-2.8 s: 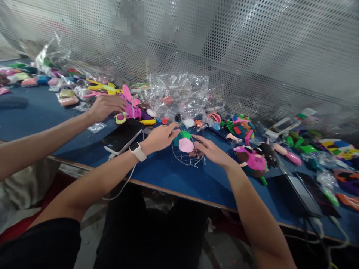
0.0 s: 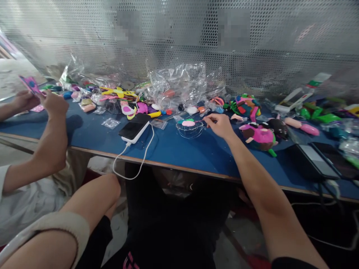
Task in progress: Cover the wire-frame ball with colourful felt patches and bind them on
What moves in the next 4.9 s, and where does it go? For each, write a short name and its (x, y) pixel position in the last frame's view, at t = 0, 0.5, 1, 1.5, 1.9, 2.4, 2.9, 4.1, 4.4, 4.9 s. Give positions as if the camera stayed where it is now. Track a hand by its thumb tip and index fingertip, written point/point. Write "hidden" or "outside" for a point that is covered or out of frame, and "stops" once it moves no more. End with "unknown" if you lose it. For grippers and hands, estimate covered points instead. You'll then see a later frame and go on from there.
orange felt piece in clear wrapper: (201, 110) (201, 110) (201, 110) (201, 110) (201, 110) (198, 109) (190, 111) (189, 113) (190, 114) (195, 110)
right hand: (203, 118)/(204, 123) (202, 119)/(204, 125) (203, 117)/(204, 123) (206, 119)/(206, 116) (203, 116)/(204, 109) (201, 107)/(202, 104) (194, 110)/(194, 109) (189, 115)/(189, 115) (189, 115)/(191, 116) (191, 115)/(196, 116)

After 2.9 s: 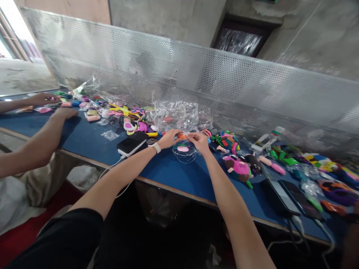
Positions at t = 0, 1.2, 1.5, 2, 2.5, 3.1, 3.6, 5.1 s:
left hand: (181, 139)/(183, 133) (183, 142)/(182, 141) (183, 141)/(183, 141) (184, 137)/(184, 138) (187, 137)/(184, 138) (183, 133)/(180, 134) (181, 136)/(180, 136) (187, 135)/(183, 136)
right hand: (187, 136)/(187, 135) (182, 139)/(182, 139) (182, 140)/(183, 141) (183, 140)/(188, 142) (184, 138)/(187, 135) (183, 135)/(190, 129) (182, 141)/(187, 134) (187, 133)/(185, 137)

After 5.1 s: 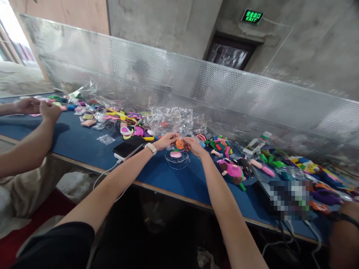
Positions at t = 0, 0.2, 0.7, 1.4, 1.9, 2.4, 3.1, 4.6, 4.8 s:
orange felt piece in clear wrapper: (179, 143) (180, 144) (179, 141) (182, 141) (179, 134) (178, 134) (179, 135) (181, 138) (179, 139)
left hand: (183, 139)/(179, 140) (183, 139)/(179, 139) (180, 134)/(175, 131) (182, 138)/(179, 137) (178, 132)/(178, 131) (179, 139)/(179, 131) (176, 133)/(176, 133) (179, 134)/(178, 140) (182, 136)/(178, 140)
right hand: (183, 138)/(181, 141) (182, 137)/(180, 142) (177, 137)/(177, 142) (183, 136)/(182, 136) (184, 137)/(182, 134) (180, 139)/(180, 135) (182, 137)/(183, 135) (183, 137)/(184, 138) (181, 138)/(183, 138)

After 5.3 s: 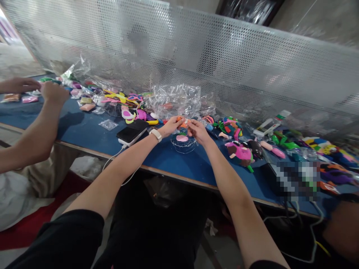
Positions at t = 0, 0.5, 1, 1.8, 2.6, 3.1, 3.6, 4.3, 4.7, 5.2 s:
orange felt piece in clear wrapper: (184, 123) (186, 123) (185, 124) (182, 118) (184, 119) (183, 117) (188, 115) (189, 114) (187, 115) (190, 117)
left hand: (187, 119)/(184, 124) (189, 119)/(184, 124) (189, 121)/(184, 125) (178, 108)/(182, 114) (181, 115)/(184, 113) (178, 116)/(183, 115) (178, 112)/(179, 111) (178, 110)/(181, 106) (184, 115)/(188, 107) (187, 117)/(191, 113)
right hand: (188, 123)/(187, 124) (189, 122)/(190, 122) (189, 121)/(189, 125) (186, 119)/(189, 115) (183, 126)/(186, 116) (184, 127)/(186, 115) (185, 126)/(189, 113) (187, 123)/(188, 112) (186, 123)/(184, 113) (187, 118)/(188, 119)

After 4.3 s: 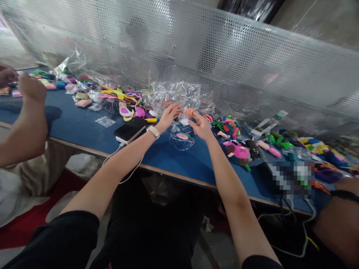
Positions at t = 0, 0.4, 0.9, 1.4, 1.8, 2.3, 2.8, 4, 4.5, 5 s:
left hand: (177, 107)/(181, 104) (183, 113)/(187, 105) (187, 115)/(191, 110) unknown
right hand: (186, 121)/(187, 110) (186, 121)/(183, 111) (187, 116)/(188, 117) (192, 114)/(193, 116) (190, 115)/(193, 118) (191, 116)/(193, 118) (187, 117)/(189, 118) (189, 122)/(195, 120) (184, 122)/(188, 120) (186, 120)/(189, 120)

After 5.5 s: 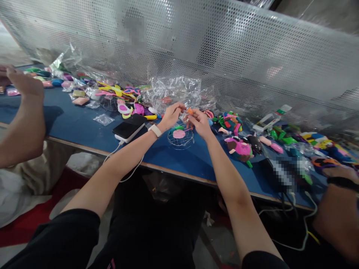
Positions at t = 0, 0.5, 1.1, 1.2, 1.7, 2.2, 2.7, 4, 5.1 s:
left hand: (180, 110)/(186, 111) (182, 99)/(184, 106) (181, 102)/(187, 108) (183, 103)/(187, 109) (185, 109)/(186, 108) (186, 113)/(186, 112) (184, 117)/(184, 108) (191, 111)/(185, 116) (191, 113)/(188, 116)
right hand: (187, 116)/(187, 114) (189, 113)/(189, 114) (188, 113)/(189, 114) (187, 114)/(188, 114) (187, 115)/(189, 114) (186, 114)/(192, 112) (185, 114)/(192, 114) (190, 118)/(190, 118) (190, 123)/(190, 119)

